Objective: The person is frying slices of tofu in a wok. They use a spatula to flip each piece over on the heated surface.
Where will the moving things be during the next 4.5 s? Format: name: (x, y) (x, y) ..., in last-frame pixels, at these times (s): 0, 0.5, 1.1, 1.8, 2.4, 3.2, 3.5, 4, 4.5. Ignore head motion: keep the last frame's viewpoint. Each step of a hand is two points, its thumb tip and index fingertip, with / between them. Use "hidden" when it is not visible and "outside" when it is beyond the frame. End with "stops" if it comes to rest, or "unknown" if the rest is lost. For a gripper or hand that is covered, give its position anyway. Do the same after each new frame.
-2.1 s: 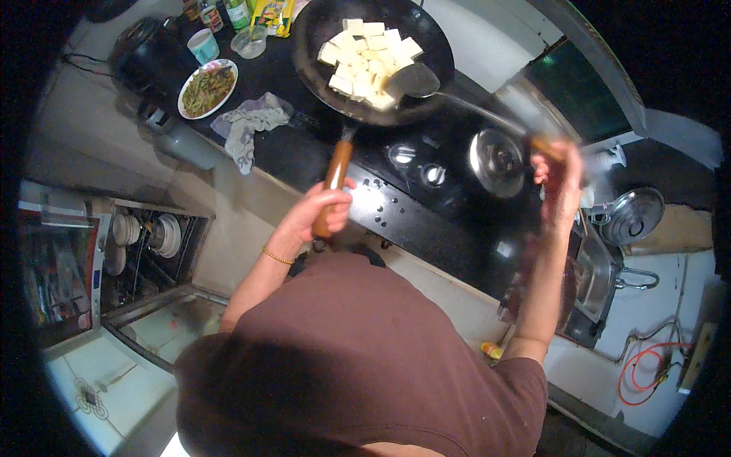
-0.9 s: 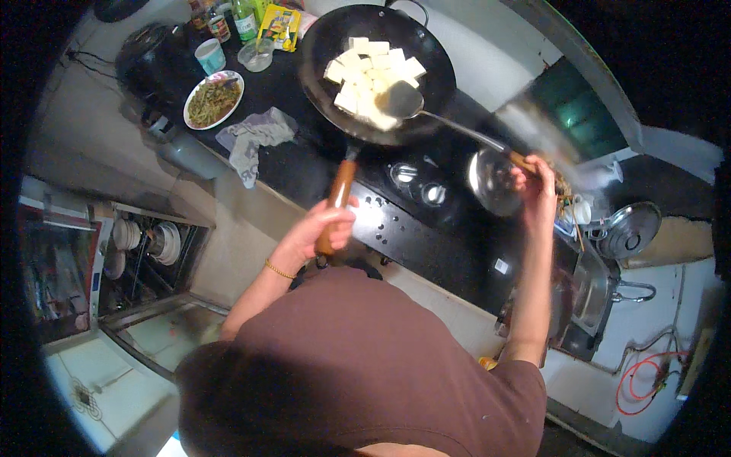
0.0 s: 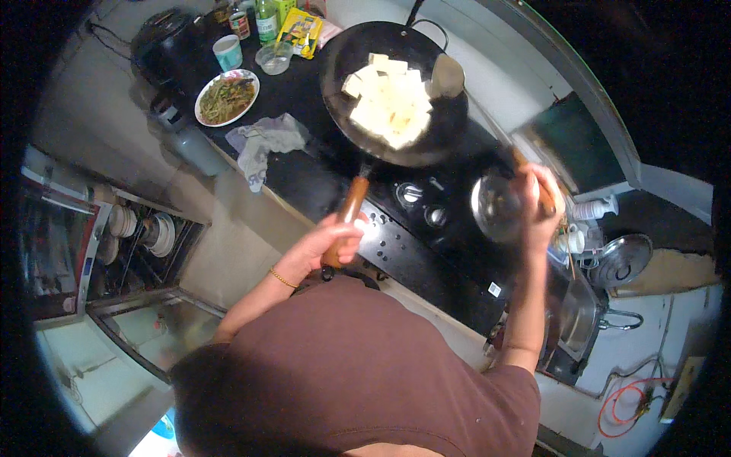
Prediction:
metal spatula with wooden handle: (497, 134) (508, 159) (482, 160) (480, 135) (493, 137) (499, 197) (482, 198) (474, 192) (514, 180)
left hand: (361, 230)/(364, 221) (358, 228)/(363, 220) (358, 229)/(363, 220) (360, 229)/(363, 220) (360, 229)/(365, 221) (358, 228)/(363, 220) (359, 227)/(364, 219) (359, 228)/(364, 220) (337, 221)/(336, 214)
right hand: (529, 175)/(523, 173) (558, 219)/(547, 210) (545, 196)/(533, 191) (545, 172)/(531, 166) (508, 195)/(510, 189) (528, 290)/(531, 281) (520, 287)/(523, 278) (498, 274)/(502, 264) (547, 255)/(543, 247)

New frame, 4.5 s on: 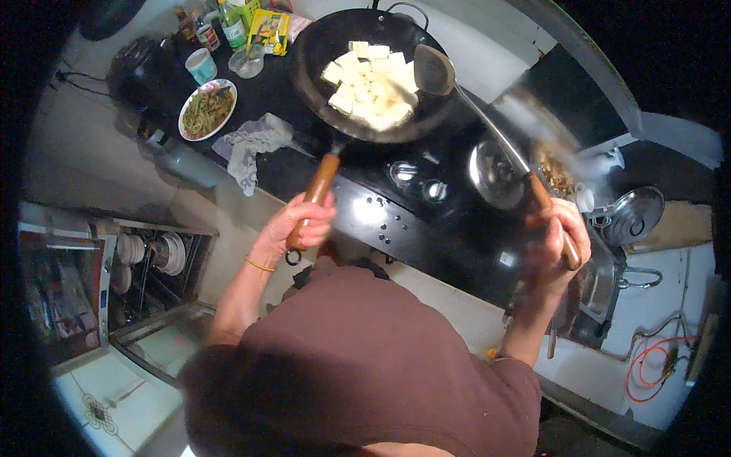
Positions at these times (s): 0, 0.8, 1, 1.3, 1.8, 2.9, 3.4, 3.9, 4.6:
black wok with wooden handle, holding tofu: (373, 79) (389, 76) stops
metal spatula with wooden handle: (503, 142) (495, 128) (488, 121) (491, 120) (502, 127) (521, 148) stops
left hand: (328, 211)/(326, 205) (339, 198)/(343, 194) (337, 197)/(341, 192) (336, 197)/(340, 193) (333, 197)/(339, 191) stops
right hand: (550, 218)/(545, 210) (544, 206)/(537, 199) (540, 199)/(532, 193) (540, 200)/(534, 194) (549, 212)/(542, 204) (557, 234)/(555, 225) (558, 238)/(556, 227) (556, 236)/(555, 227) (553, 233)/(551, 225)

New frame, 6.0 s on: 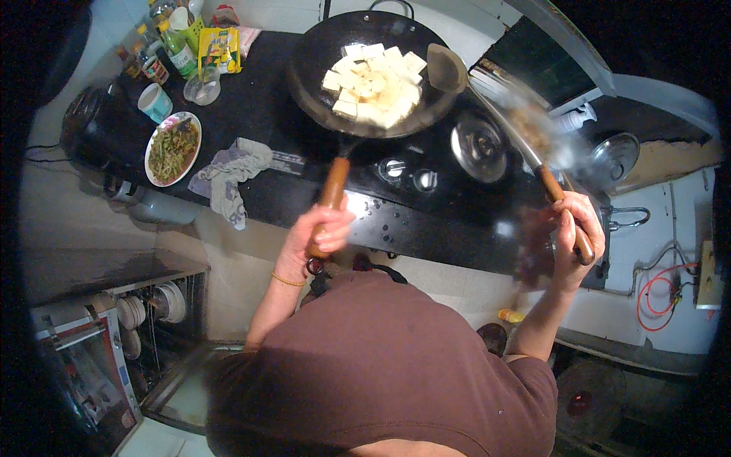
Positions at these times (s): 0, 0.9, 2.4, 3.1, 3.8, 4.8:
black wok with wooden handle, holding tofu: (372, 78) (384, 95) (382, 104) (389, 103) stops
metal spatula with wooden handle: (520, 141) (532, 142) (464, 187) (375, 209) (355, 216) (339, 207)
left hand: (336, 212)/(339, 208) (357, 223)/(356, 221) (348, 236)/(343, 239) (336, 238)/(350, 228) (360, 248)/(362, 228) (351, 249)/(356, 228)
right hand: (563, 210)/(558, 205) (574, 211)/(571, 205) (510, 275)/(515, 260) (401, 298)/(402, 284) (407, 308)/(399, 304) (385, 176)/(391, 162)

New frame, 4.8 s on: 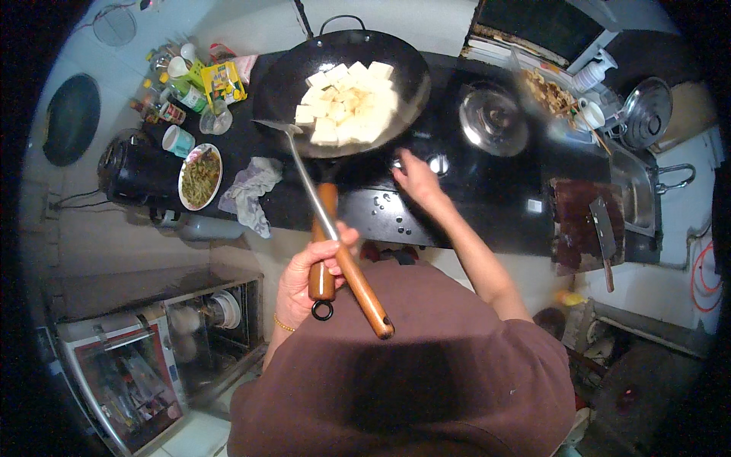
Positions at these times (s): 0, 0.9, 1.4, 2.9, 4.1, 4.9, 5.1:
black wok with wooden handle, holding tofu: (342, 97) (342, 95) (339, 99) (333, 99) (369, 110) (364, 100) (359, 92)
metal spatula with wooden handle: (318, 209) (314, 208) (315, 213) (519, 124) (589, 236) (622, 228) (650, 218)
left hand: (331, 246)/(340, 226) (326, 242)/(337, 225) (325, 245)/(335, 227) (284, 213)/(279, 225) (255, 199)/(258, 209) (248, 202)/(253, 208) (239, 207)/(252, 212)
right hand: (395, 169)/(400, 153) (394, 169)/(403, 167) (396, 256)/(382, 226) (566, 185)/(546, 186) (591, 220)/(576, 215) (590, 222)/(577, 220) (595, 222)/(585, 217)

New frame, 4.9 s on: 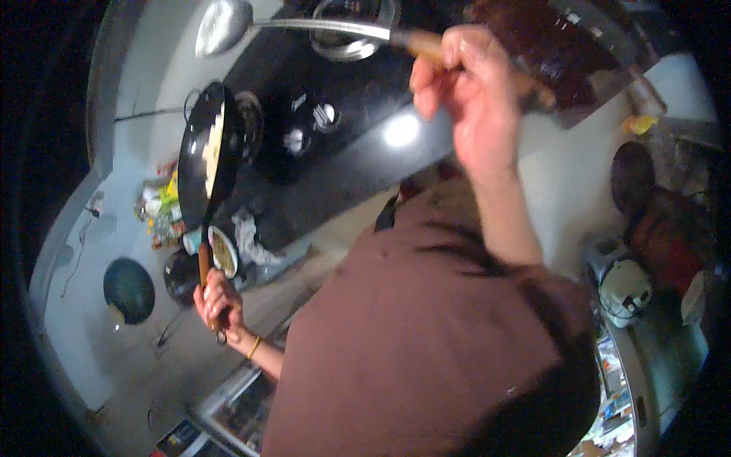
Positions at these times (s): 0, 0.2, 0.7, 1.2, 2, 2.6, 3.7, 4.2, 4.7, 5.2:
black wok with wooden handle, holding tofu: (209, 154) (201, 154) (197, 154) (190, 165) (163, 212) (164, 221) (168, 207) (165, 213) (166, 215) (163, 221)
metal spatula with wooden handle: (375, 32) outside outside outside stops
left hand: (196, 288)/(204, 286) (196, 293)/(205, 288) (203, 287)/(212, 284) (208, 284)/(216, 279) (215, 277)/(221, 256) (198, 297)/(239, 245) (211, 267)/(211, 260) stops
right hand: (472, 43)/(450, 59) (492, 33)/(465, 40) (465, 6)/outside (527, 5)/outside (214, 241)/(221, 270) (224, 249)/(245, 251) (244, 236)/(246, 249) (237, 237)/(239, 253) (236, 238)/(240, 255) (223, 246)/(242, 260)

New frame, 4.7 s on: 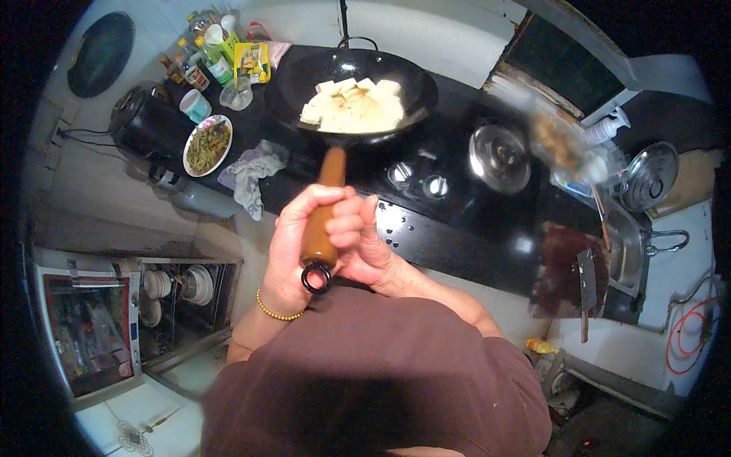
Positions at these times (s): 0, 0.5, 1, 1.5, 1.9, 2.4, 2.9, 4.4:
black wok with wooden handle, holding tofu: (351, 98) (351, 99) (349, 99) (350, 99) (351, 100) (343, 99) (330, 86) (340, 83)
left hand: (332, 188)/(342, 193) (329, 190)/(342, 194) (325, 192)/(341, 195) (331, 189)/(347, 190) (332, 186)/(345, 189) (299, 197)/(311, 199) (275, 193)/(285, 188) (300, 204)/(308, 198)
right hand: (373, 200)/(335, 207) (373, 197)/(350, 218) (372, 200)/(338, 215) (373, 200)/(339, 203) (371, 199)/(324, 204) (326, 190)/(285, 206) (287, 192)/(255, 198) (309, 204)/(269, 202)

